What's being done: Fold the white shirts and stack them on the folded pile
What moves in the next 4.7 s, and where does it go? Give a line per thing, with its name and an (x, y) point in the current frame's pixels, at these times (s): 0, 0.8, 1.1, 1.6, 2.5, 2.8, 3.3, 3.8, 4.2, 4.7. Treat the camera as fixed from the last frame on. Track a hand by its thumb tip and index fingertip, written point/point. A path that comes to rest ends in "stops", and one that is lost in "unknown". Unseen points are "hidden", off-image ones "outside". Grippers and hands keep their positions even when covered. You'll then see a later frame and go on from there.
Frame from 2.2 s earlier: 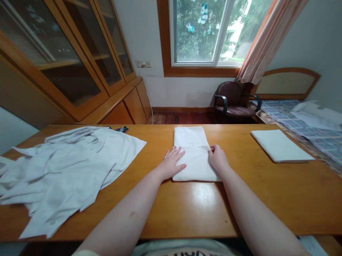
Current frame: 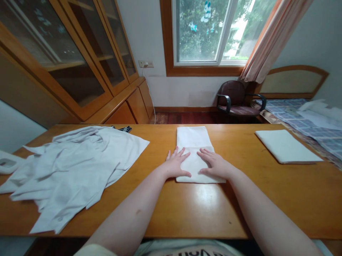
folded white shirt: (196, 154) (196, 154) (197, 153) (193, 147) (195, 143) (195, 143) (194, 140) (191, 144) (190, 147) (191, 153)
left hand: (191, 178)/(190, 154) (177, 159)/(181, 150) (177, 165)/(182, 148) unknown
right hand: (201, 172)/(198, 152) (212, 150)/(208, 147) (214, 150)/(208, 147) (210, 158)/(204, 149) (209, 149)/(207, 151) (210, 149)/(208, 150) (209, 149)/(209, 150) (208, 149)/(209, 145) (210, 149)/(207, 147) (210, 148)/(209, 151)

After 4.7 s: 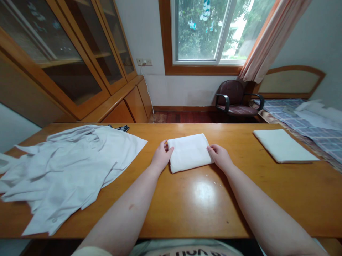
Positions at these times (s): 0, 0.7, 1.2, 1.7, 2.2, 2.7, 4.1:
left hand: (172, 148)/(167, 140) (169, 149)/(170, 141) (167, 148)/(169, 145) (169, 154)/(172, 144) (167, 147)/(170, 140) (187, 161)/(174, 144) (184, 157)/(177, 144)
right hand: (208, 148)/(208, 150) (207, 151)/(204, 146) (205, 152)/(203, 148) (206, 151)/(203, 148) (197, 160)/(197, 148) (195, 163)/(200, 146) (191, 152)/(195, 141)

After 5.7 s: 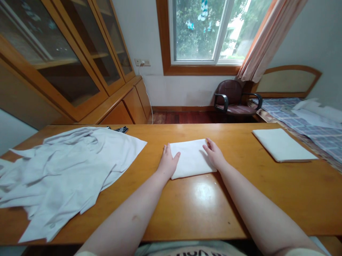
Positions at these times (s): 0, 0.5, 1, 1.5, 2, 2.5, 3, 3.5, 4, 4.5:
folded white shirt: (190, 158) (189, 158) (188, 158) (188, 158) (189, 158) (190, 159) (184, 161) stops
left hand: (178, 153)/(168, 144) (175, 149)/(168, 142) (187, 160)/(185, 148) (185, 161)/(177, 146) (185, 161)/(175, 146) (186, 163)/(177, 144) (176, 153)/(171, 143) (183, 160)/(172, 145) (176, 155)/(160, 144) (170, 149)/(160, 141)
right hand: (203, 145)/(205, 139) (200, 147)/(204, 139) (188, 161)/(189, 146) (189, 158)/(195, 143) unknown

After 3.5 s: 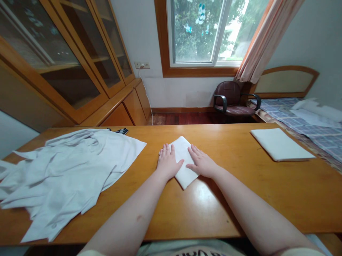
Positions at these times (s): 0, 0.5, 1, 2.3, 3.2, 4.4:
folded white shirt: (183, 161) (183, 161) (184, 160) (190, 171) (186, 157) (190, 159)
left hand: (183, 161)/(171, 145) (176, 155)/(159, 145) (169, 149)/(159, 141) (173, 147)/(171, 149) (177, 153)/(179, 147) (171, 148)/(175, 148)
right hand: (186, 165)/(189, 148) (187, 165)/(190, 149) (194, 155)/(196, 146) (194, 152)/(191, 154) (196, 150)/(189, 153) (203, 149)/(199, 147)

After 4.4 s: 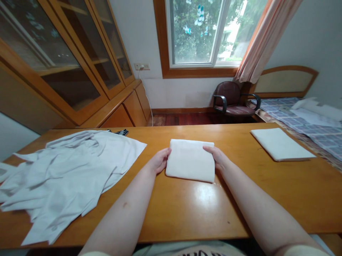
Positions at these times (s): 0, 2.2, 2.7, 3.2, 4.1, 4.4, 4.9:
folded white shirt: (191, 160) (284, 140) (284, 140) (284, 141) (283, 140) (286, 141) (286, 141)
left hand: (171, 149)/(176, 149) (168, 147)/(170, 146) (168, 147)/(170, 147) (168, 147)/(170, 146) (168, 147)/(170, 147) (169, 147)/(171, 147) (161, 146)/(161, 144)
right hand: (203, 149)/(199, 147) (286, 148)/(302, 149) (277, 133)/(301, 131) (267, 139)/(282, 135) (263, 137)/(276, 135) (217, 145)/(218, 150) (201, 154)/(205, 159)

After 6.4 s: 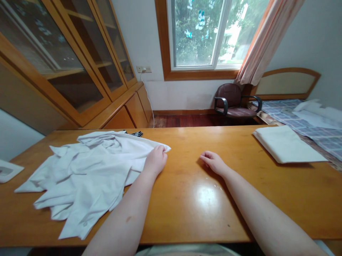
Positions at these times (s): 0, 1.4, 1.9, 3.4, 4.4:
crumpled white shirt: (102, 174) (139, 161) (164, 185) (180, 169) (181, 171)
left hand: (163, 154)/(165, 153) (129, 157)/(127, 150) (181, 181)/(173, 164) (174, 161)/(180, 159) (184, 165)/(180, 160)
right hand: (200, 157)/(203, 161) (200, 157)/(203, 161) (199, 161)/(197, 161) (208, 156)/(206, 162) (206, 162)/(209, 158)

